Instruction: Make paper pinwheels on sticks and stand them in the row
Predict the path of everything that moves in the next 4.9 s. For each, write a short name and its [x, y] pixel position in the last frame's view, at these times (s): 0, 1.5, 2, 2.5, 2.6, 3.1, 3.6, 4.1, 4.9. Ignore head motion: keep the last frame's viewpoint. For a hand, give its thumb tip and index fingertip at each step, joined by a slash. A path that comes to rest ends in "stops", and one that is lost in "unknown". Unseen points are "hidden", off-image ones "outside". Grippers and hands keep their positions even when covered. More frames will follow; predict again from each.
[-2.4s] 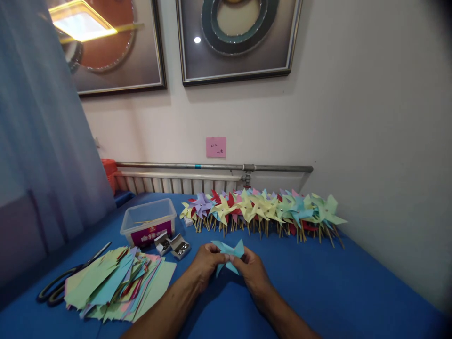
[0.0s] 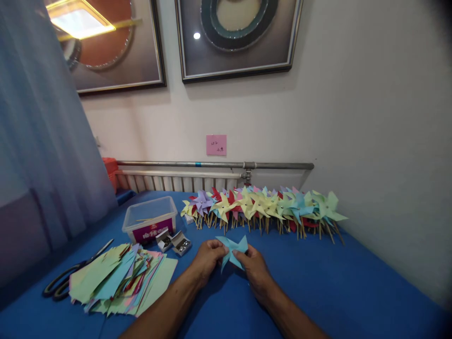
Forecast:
light blue paper pinwheel: [232, 251] [233, 252] [233, 252] [233, 251] [234, 251] [247, 242] [244, 242] [240, 246] [240, 247]
thin wooden stick: hidden hidden hidden hidden [168, 188] [216, 246] [222, 244] [220, 246] [218, 242]
left hand: [231, 247]/[224, 252] [160, 202]/[157, 207] unknown
right hand: [231, 247]/[231, 245] [233, 248]/[231, 248] [232, 249]/[232, 248] [233, 249]/[232, 248] [234, 248]/[233, 247] [244, 240]/[247, 241] [242, 240]/[244, 241] [238, 243]/[241, 244] [237, 244]/[239, 245]

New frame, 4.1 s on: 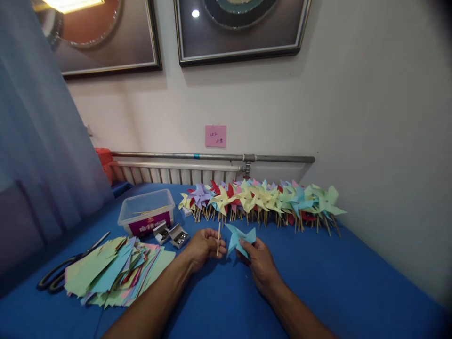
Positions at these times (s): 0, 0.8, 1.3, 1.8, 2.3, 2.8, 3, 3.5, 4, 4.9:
left hand: [223, 242]/[219, 236] [221, 233]/[219, 235] [221, 235]/[217, 227] [220, 242]/[224, 240] [219, 237]/[227, 241] [224, 243]/[227, 249] [227, 246]/[230, 253] [226, 248]/[229, 253] stops

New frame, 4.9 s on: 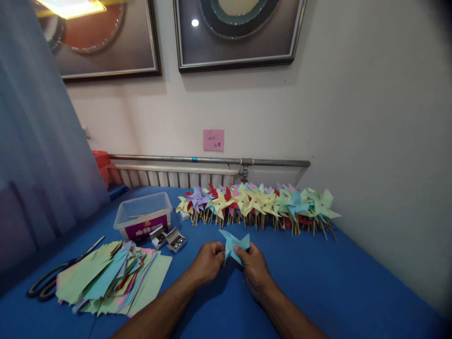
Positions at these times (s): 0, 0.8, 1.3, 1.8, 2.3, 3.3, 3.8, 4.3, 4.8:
light blue paper pinwheel: [234, 246] [234, 245] [234, 245] [235, 244] [239, 240] [230, 230] [230, 226] [234, 230] [236, 230]
thin wooden stick: hidden hidden hidden hidden [229, 254] [223, 245] [227, 245] [229, 247] [231, 247]

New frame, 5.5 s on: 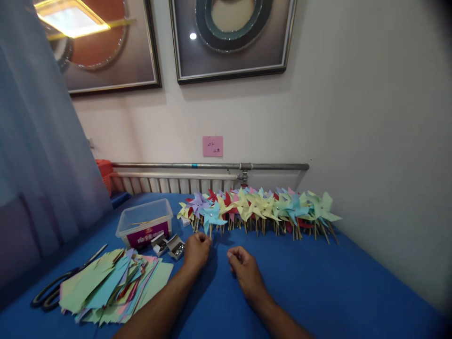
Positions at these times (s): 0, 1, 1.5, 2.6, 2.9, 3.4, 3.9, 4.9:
light blue paper pinwheel: [213, 218] [203, 209] [214, 224] [210, 224] [205, 216] [205, 210] [209, 212] [205, 211]
left hand: [209, 237]/[211, 242] [198, 227]/[198, 229] [199, 226]/[196, 224] [198, 222]/[200, 222] [194, 221]/[196, 224] [198, 220]/[198, 223] stops

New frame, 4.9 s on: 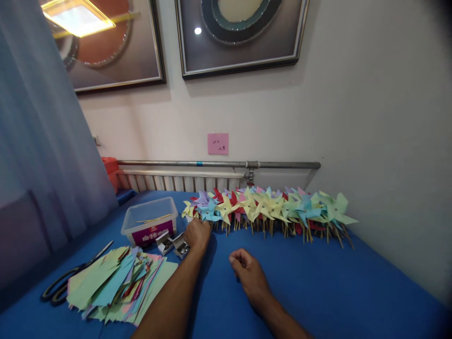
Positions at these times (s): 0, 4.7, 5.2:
pale green slit paper square: hidden [123, 278] [105, 289]
left hand: [203, 222]/[203, 225] [123, 296]/[128, 297] [103, 309]/[110, 299]

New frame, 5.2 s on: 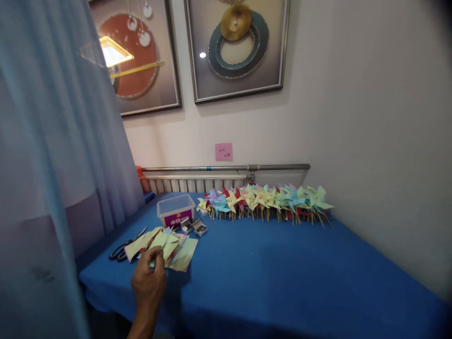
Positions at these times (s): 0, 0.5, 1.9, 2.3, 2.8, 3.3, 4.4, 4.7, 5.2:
pale green slit paper square: [160, 242] [220, 260] [229, 224] [229, 222] [231, 225] [236, 223] [242, 230] [239, 227] [244, 227]
left hand: [162, 251]/[163, 249] [215, 255]/[213, 259] [227, 219]/[223, 221] [227, 219]/[223, 221] [228, 220]/[224, 223] [232, 219]/[228, 223] [237, 223]/[232, 228] [233, 220]/[230, 224] [231, 217]/[232, 224]

